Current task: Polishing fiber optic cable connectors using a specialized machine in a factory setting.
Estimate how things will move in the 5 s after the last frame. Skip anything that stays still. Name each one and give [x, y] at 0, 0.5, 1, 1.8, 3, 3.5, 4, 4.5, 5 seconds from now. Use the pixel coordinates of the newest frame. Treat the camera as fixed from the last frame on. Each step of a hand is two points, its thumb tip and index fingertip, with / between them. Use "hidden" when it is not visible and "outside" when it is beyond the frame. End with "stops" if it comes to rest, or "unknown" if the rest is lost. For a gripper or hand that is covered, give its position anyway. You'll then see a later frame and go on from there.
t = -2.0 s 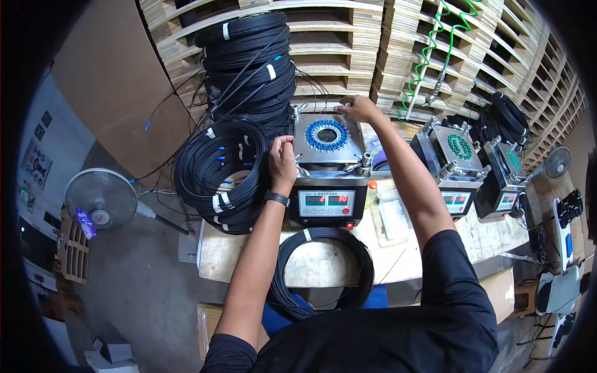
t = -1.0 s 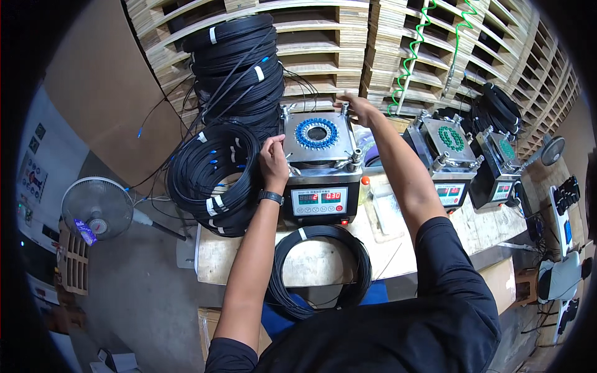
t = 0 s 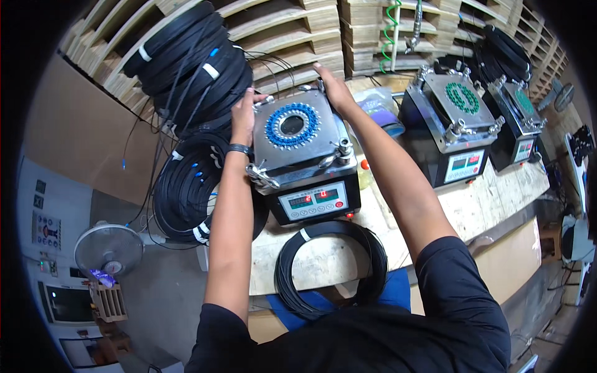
black fiber cable coil with blue connectors: [331, 269] [331, 269] [331, 269] [334, 273] [349, 283] [349, 292] [348, 286] stops
left hand: [250, 87]/[266, 95] [256, 151]/[275, 139] [269, 151]/[266, 141] [283, 236]/[284, 245] [297, 247]/[291, 257] [352, 208]/[354, 229] [366, 232]/[379, 250] [353, 224]/[366, 239] [357, 217]/[377, 229]
right hand: [318, 65]/[314, 82] [327, 65]/[324, 83] [334, 152]/[344, 131] [355, 225]/[357, 222] [397, 237]/[395, 224] [380, 213]/[380, 202] [383, 234]/[386, 222] [373, 248]/[377, 244] [364, 259]/[365, 260]

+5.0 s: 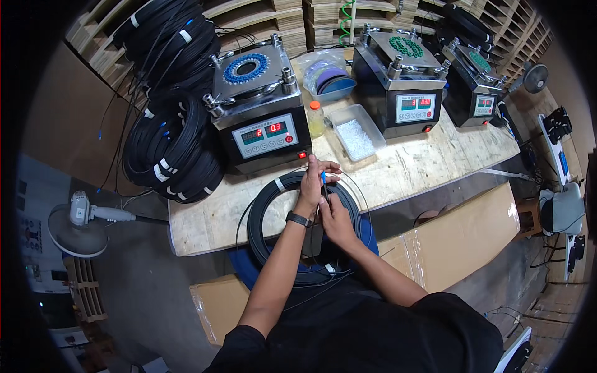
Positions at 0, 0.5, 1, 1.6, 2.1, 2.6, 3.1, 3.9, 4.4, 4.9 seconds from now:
left hand: [308, 155]/[331, 170] [335, 172]/[329, 162] [334, 163]/[343, 168] [337, 158]/[336, 164] [346, 164]/[343, 169] [344, 158]/[346, 165] [346, 156]/[350, 160] [346, 156]/[350, 159] [344, 156]/[347, 162] [346, 155]/[347, 164]
right hand: [320, 201]/[322, 205] [329, 192]/[331, 189] [330, 186]/[327, 194] [353, 191]/[362, 182] [364, 149]/[364, 145] [350, 151]/[349, 147] [355, 141]/[352, 143] [355, 142]/[352, 146] [353, 137]/[354, 140] [350, 148]/[349, 144]

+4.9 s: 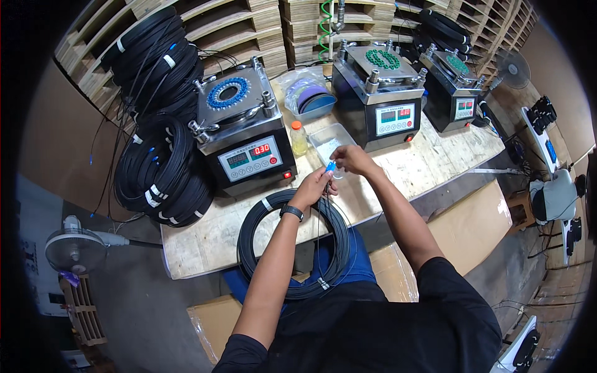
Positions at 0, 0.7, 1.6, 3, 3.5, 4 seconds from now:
black fiber cable coil with blue connectors: [293, 243] [293, 244] [294, 245] [299, 246] [299, 258] [301, 259]
left hand: [331, 172]/[333, 180] [331, 171]/[333, 181] [319, 168]/[325, 175] [248, 197]/[250, 199] [248, 214]/[247, 222] [254, 221]/[250, 233]
right hand: [335, 164]/[334, 160] [336, 157]/[333, 155] [328, 173]/[328, 156] [297, 185]/[295, 180] [317, 189]/[313, 186] [320, 196]/[318, 195]

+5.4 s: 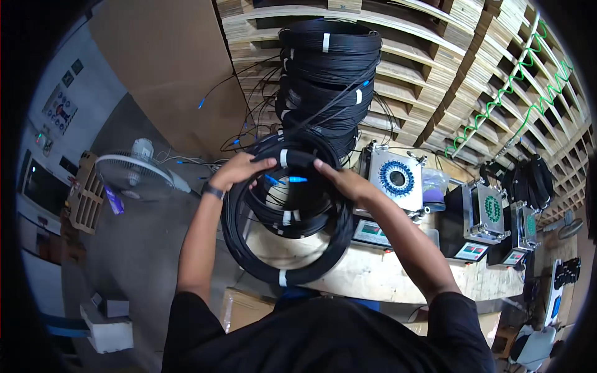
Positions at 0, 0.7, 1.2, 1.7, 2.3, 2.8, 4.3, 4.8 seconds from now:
black fiber cable coil with blue connectors: [288, 216] [299, 175] [291, 172] [289, 170] [287, 167] [290, 163] [309, 171] [309, 171]
left hand: [277, 163]/[265, 176] [298, 123]/[279, 136] [274, 132]/[272, 139] [252, 148]/[249, 139] [244, 164]/[229, 158] [289, 184]/[283, 168] [509, 275]/[520, 248] [535, 234]/[537, 222]
right hand: [320, 164]/[326, 185] [328, 128]/[339, 150] [329, 141]/[343, 136] [315, 172]/[331, 156] [329, 171]/[342, 153] [333, 183]/[339, 170] [524, 243]/[519, 230] [552, 227]/[549, 223]

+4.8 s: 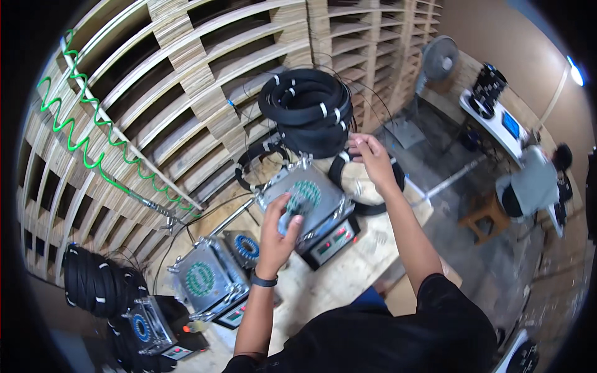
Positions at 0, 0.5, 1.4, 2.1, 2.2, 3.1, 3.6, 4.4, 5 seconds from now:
black fiber cable coil with blue connectors: [303, 97] [299, 97] [416, 88] [437, 196] [436, 203] [391, 253] [402, 281] [403, 287] [394, 275]
left hand: [300, 220]/[290, 198] [326, 175]/[316, 163] [378, 143]/[367, 132] [403, 201]/[389, 193] [403, 209]/[399, 206] [383, 280]/[374, 255] [393, 295]/[381, 279] [407, 301]/[392, 296] [363, 295]/[355, 293]
right hand: [354, 141]/[349, 139] [309, 126]/[309, 113] [428, 85]/[427, 92] [489, 185]/[475, 195] [489, 194]/[476, 205] [438, 225]/[413, 216] [440, 260]/[421, 266] [428, 262]/[428, 252] [417, 243]/[413, 247]

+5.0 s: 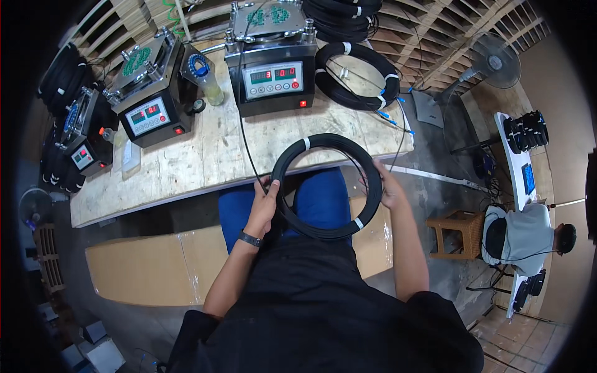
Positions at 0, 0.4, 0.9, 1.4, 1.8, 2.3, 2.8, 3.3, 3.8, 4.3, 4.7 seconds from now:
black fiber cable coil with blue connectors: [326, 186] [333, 187] [299, 150] [281, 118] [276, 111] stops
left hand: [275, 180]/[270, 177] [268, 164]/[274, 164] [238, 106]/[247, 116] [231, 87]/[238, 77] [245, 80]/[246, 57] [259, 80]/[270, 57] [264, 83]/[275, 63] [267, 84]/[273, 67] [262, 88]/[258, 65] [254, 105]/[242, 70] [251, 102]/[245, 70]
right hand: [374, 162]/[367, 169] [374, 185]/[383, 179] [336, 140]/[354, 98] [310, 100]/[316, 81] [306, 97]/[311, 81] [301, 98]/[303, 77] [312, 78]/[325, 67] [309, 77]/[314, 65] [314, 80]/[314, 66] [319, 84]/[320, 72] [322, 86]/[328, 71]

